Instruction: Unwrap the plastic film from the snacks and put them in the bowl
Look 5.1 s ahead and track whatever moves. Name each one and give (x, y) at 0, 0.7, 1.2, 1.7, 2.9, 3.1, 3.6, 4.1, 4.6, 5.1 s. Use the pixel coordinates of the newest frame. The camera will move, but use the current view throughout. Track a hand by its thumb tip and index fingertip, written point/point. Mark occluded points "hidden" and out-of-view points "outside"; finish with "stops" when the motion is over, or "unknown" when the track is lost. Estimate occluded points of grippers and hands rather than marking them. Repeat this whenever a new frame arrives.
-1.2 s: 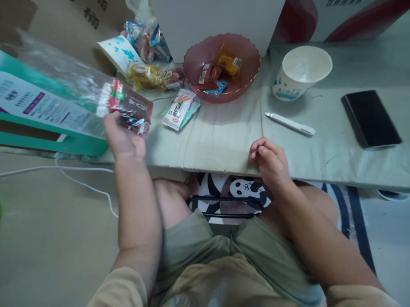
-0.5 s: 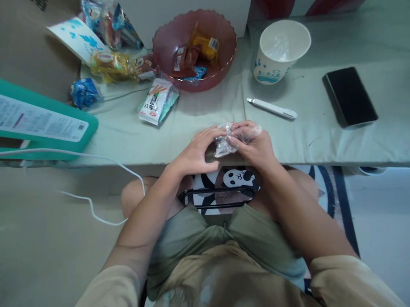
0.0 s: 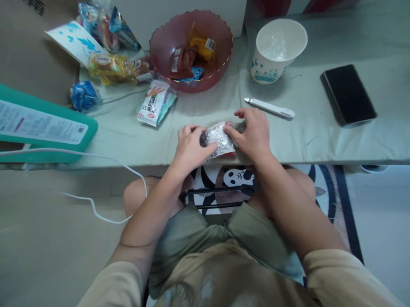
dark snack packets with red and white edges: (217, 140) (206, 135) (205, 128) (203, 131) (207, 133) (204, 134) (209, 138) stops
clear plastic film: (218, 138) (209, 134) (208, 126) (206, 129) (215, 134) (215, 135) (210, 124) (215, 132) (208, 143) (191, 132)
white utility knife: (270, 108) (265, 106) (227, 126) (225, 135) (259, 124) stops
left hand: (212, 146)/(208, 132) (206, 129)/(193, 127) (204, 124)/(190, 120) (204, 125)/(190, 127) (201, 128)/(200, 119) (183, 114)/(178, 118) (192, 122)/(177, 108) (200, 147)/(186, 160) (190, 134)/(182, 138) (163, 128)/(166, 129)
right hand: (226, 126)/(233, 116) (262, 114)/(263, 102) (233, 130)/(231, 141) (230, 142)/(234, 156) (232, 134)/(229, 130) (247, 115)/(242, 116) (224, 144)/(223, 136) (191, 194)/(188, 189) (208, 146)/(214, 121) (202, 145)/(214, 133)

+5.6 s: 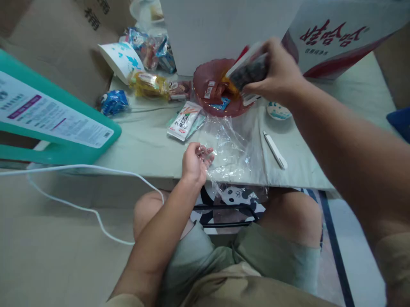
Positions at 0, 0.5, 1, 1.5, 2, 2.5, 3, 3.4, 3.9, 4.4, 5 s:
dark snack packets with red and white edges: (249, 70) (234, 96) stops
clear plastic film: (231, 153) (229, 148) (257, 168) (262, 171) (251, 169) (248, 174) (240, 153) (242, 143) (242, 153) (242, 155) (271, 134)
left hand: (200, 143)/(198, 148) (195, 145)/(195, 153) (219, 164)/(224, 145) (243, 191)/(250, 187) (217, 150)/(215, 157) (220, 159)/(221, 146) (214, 137)/(216, 132) (232, 152)/(232, 145) (228, 149)/(228, 152) (237, 155)/(234, 151) (266, 130)/(262, 119)
right hand: (245, 87)/(252, 56) (233, 192)/(235, 173) (297, 178)/(299, 181) (298, 165)/(303, 162) (288, 173)/(282, 183) (278, 188)/(292, 166) (240, 160)/(244, 161) (246, 155)/(242, 148) (267, 142)/(255, 139) (246, 148)/(249, 149) (281, 140)/(282, 133)

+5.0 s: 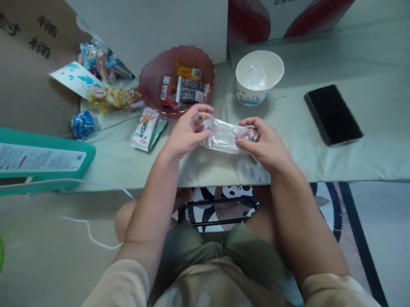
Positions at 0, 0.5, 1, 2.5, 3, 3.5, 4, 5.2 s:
clear plastic film: (225, 136) (246, 84) hidden hidden hidden hidden hidden hidden
white utility knife: (242, 152) (242, 152) (242, 152) (246, 139) (233, 137) (237, 145) (228, 143) (221, 145)
mint green and white snack packets: (149, 130) (149, 130) hidden (215, 158) (202, 147) (197, 146) (205, 149) (200, 140)
clear plastic film: (149, 130) (149, 130) hidden (216, 155) (207, 148) (202, 147) (207, 146) (202, 140)
left hand: (217, 133)/(211, 120) (252, 86)/(246, 84) (262, 80)/(273, 69) (209, 166)/(219, 150) (208, 166)/(193, 127) (195, 152)/(198, 143) (205, 147)/(199, 139) (198, 140)/(195, 137)
right hand: (236, 141)/(240, 132) (277, 108)/(269, 103) (292, 101)/(281, 103) (224, 142)/(229, 137) (211, 136)/(211, 136) (208, 154)/(208, 139) (214, 148)/(216, 142) (210, 140)/(207, 144)

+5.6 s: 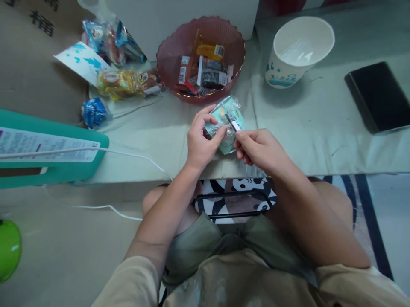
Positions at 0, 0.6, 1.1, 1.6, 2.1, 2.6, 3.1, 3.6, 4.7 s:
white utility knife: (237, 128) (280, 119) (304, 131) stops
mint green and white snack packets: (224, 125) (229, 135) (226, 140) (238, 140) (231, 144) (241, 127) (259, 9) (207, 71) (207, 71)
clear plastic film: (227, 123) (233, 136) (213, 138) (230, 147) (239, 143) (232, 136) (224, 151) (223, 154) (229, 144)
left hand: (227, 125)/(215, 124) (219, 131)/(207, 130) (188, 132)/(188, 130) (218, 151)/(220, 140) (208, 134)/(207, 139) (200, 132)/(199, 137) (191, 136)/(192, 147) (200, 138)/(195, 131) (192, 128)/(192, 126)
right hand: (230, 131)/(235, 150) (276, 125)/(277, 127) (248, 154)/(242, 149) (248, 160)/(242, 160) (233, 158)/(238, 140) (250, 144)/(239, 122) (265, 3)/outside (240, 140)/(249, 111) (254, 125)/(260, 121)

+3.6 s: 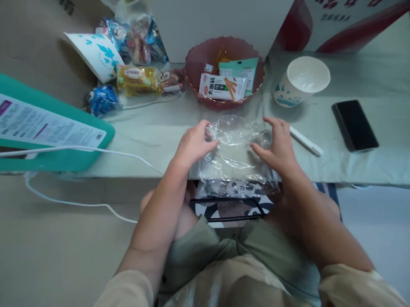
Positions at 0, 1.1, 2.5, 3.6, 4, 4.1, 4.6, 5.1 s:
clear plastic film: (237, 155) (245, 147) (241, 150) (257, 123) (251, 138) (248, 138) (245, 143) (247, 137)
left hand: (218, 138)/(213, 131) (215, 128)/(213, 127) (212, 139)/(209, 115) (233, 137)/(234, 138) (233, 128)/(224, 142) (233, 134)/(226, 139) (238, 139)/(223, 120) (240, 140)/(239, 132)
right hand: (255, 144)/(265, 120) (269, 132)/(272, 129) (277, 132)/(289, 109) (267, 135)/(268, 141) (283, 129)/(275, 116) (279, 134)/(284, 104) (261, 143)/(255, 126) (261, 141)/(262, 137)

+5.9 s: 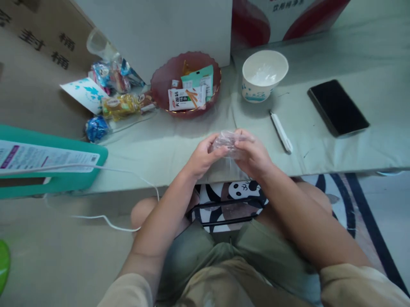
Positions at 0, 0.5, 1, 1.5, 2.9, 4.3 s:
white utility knife: (281, 132) (281, 132) (281, 132) (281, 132) (281, 132) (278, 123)
clear plastic film: (228, 144) (268, 47) (265, 73) stops
yellow snack packets wrapped in film: (121, 106) (121, 106) (121, 106) (121, 106) (215, 136) (211, 137)
left hand: (230, 144)/(228, 138) (251, 60)/(259, 56) (263, 94)/(261, 106) (174, 148)/(175, 162) (206, 143)/(208, 131) (213, 157)/(211, 140)
right hand: (235, 141)/(235, 141) (268, 111)/(263, 119) (264, 113)/(261, 122) (177, 151)/(176, 146) (211, 145)/(214, 128) (256, 126)/(262, 117)

